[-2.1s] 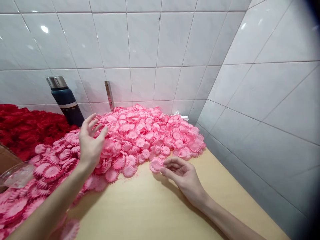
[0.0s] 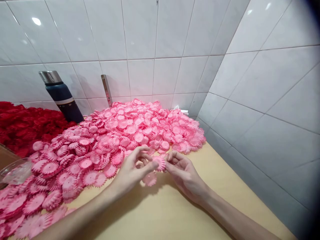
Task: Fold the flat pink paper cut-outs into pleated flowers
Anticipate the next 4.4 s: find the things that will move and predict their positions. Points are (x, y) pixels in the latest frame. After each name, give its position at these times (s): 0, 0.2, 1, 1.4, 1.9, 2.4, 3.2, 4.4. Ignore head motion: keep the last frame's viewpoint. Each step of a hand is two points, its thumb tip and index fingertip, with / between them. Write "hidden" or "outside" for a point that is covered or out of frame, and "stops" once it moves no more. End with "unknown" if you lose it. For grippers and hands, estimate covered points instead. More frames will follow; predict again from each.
stack of pink paper flower cut-outs: (160, 163) (159, 161) (158, 164) (157, 173) (157, 170) (156, 162) stops
left hand: (156, 162)/(151, 154) (155, 161)/(147, 154) (153, 158)/(150, 163) (158, 171)/(158, 180) (158, 172)/(157, 180) (142, 159)/(142, 171) (159, 166)/(154, 172) (148, 165)/(147, 177)
right hand: (166, 162)/(170, 162) (166, 161)/(172, 161) (163, 163)/(167, 164) (159, 171)/(162, 171) (159, 175)/(162, 169) (164, 164)/(168, 162) (161, 166)/(163, 166) (163, 166)/(169, 166)

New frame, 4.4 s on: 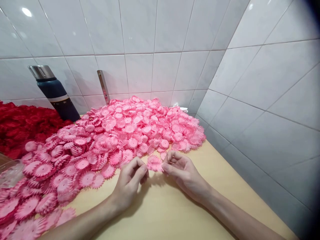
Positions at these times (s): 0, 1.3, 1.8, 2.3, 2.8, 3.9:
stack of pink paper flower cut-outs: (155, 164) (156, 177) (150, 180) (157, 170) (155, 168) (156, 175)
left hand: (147, 166)/(146, 178) (157, 171)/(153, 183) (149, 173)/(143, 187) (153, 171)/(154, 173) (153, 165)/(146, 164) (154, 168)/(156, 175)
right hand: (163, 167)/(169, 165) (159, 168)/(161, 166) (179, 147)/(183, 146) (158, 170)/(170, 165) (157, 169)/(162, 163) (158, 169)/(159, 168)

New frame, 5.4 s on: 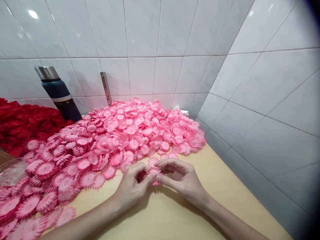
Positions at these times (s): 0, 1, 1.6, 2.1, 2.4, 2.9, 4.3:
left hand: (157, 173)/(153, 183) (154, 167)/(154, 174) (156, 169)/(156, 177) (159, 174)/(159, 175) (157, 172)/(159, 178) (158, 173)/(159, 176) (156, 170)/(158, 181)
right hand: (158, 180)/(159, 170) (159, 173)/(164, 164) (158, 173)/(161, 171) (160, 171)/(163, 168) (158, 175)/(161, 169) (160, 172)/(163, 166) (158, 175)/(162, 166)

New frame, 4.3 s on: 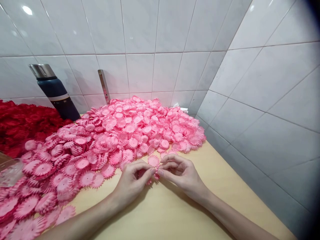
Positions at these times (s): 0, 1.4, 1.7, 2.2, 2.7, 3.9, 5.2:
stack of pink paper flower cut-outs: (156, 175) (156, 175) (158, 178) (158, 177) (153, 169) (152, 161) (157, 171)
left hand: (156, 169)/(157, 179) (157, 169)/(160, 180) (159, 172)/(160, 183) (154, 167)/(154, 178) (151, 164)/(152, 172) (143, 157)/(141, 167) (158, 172)/(158, 178)
right hand: (158, 173)/(161, 164) (159, 170)/(163, 168) (158, 173)/(162, 167) (161, 173)/(166, 166) (162, 170)/(164, 174) (166, 162)/(172, 162) (161, 166)/(167, 165)

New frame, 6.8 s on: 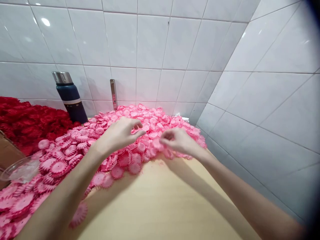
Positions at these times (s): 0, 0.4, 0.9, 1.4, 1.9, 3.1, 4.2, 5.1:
left hand: (146, 135)/(146, 134) (168, 171)/(175, 166) (150, 153)/(156, 150) (145, 149)/(152, 147) (152, 151)/(158, 149) (159, 153)/(162, 153) (168, 150)/(171, 143) (169, 143)/(174, 139)
right hand: (162, 139)/(163, 145) (164, 110)/(160, 117) (148, 163)/(136, 174) (165, 152)/(160, 154) (170, 153)/(168, 154) (172, 147)/(176, 152) (168, 155)/(161, 161) (198, 164)/(186, 165)

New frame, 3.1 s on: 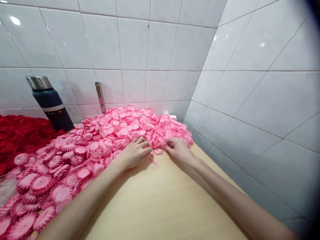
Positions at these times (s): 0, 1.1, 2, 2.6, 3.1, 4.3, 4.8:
left hand: (150, 153)/(154, 153) (159, 149)/(162, 142) (160, 143)/(164, 138) (169, 143)/(172, 140) (165, 140)/(167, 139) unknown
right hand: (163, 146)/(167, 150) (160, 154)/(152, 161) (187, 159)/(176, 161) (176, 149)/(170, 155) (221, 138)/(215, 137) (209, 122)/(204, 112) (211, 115)/(203, 124)

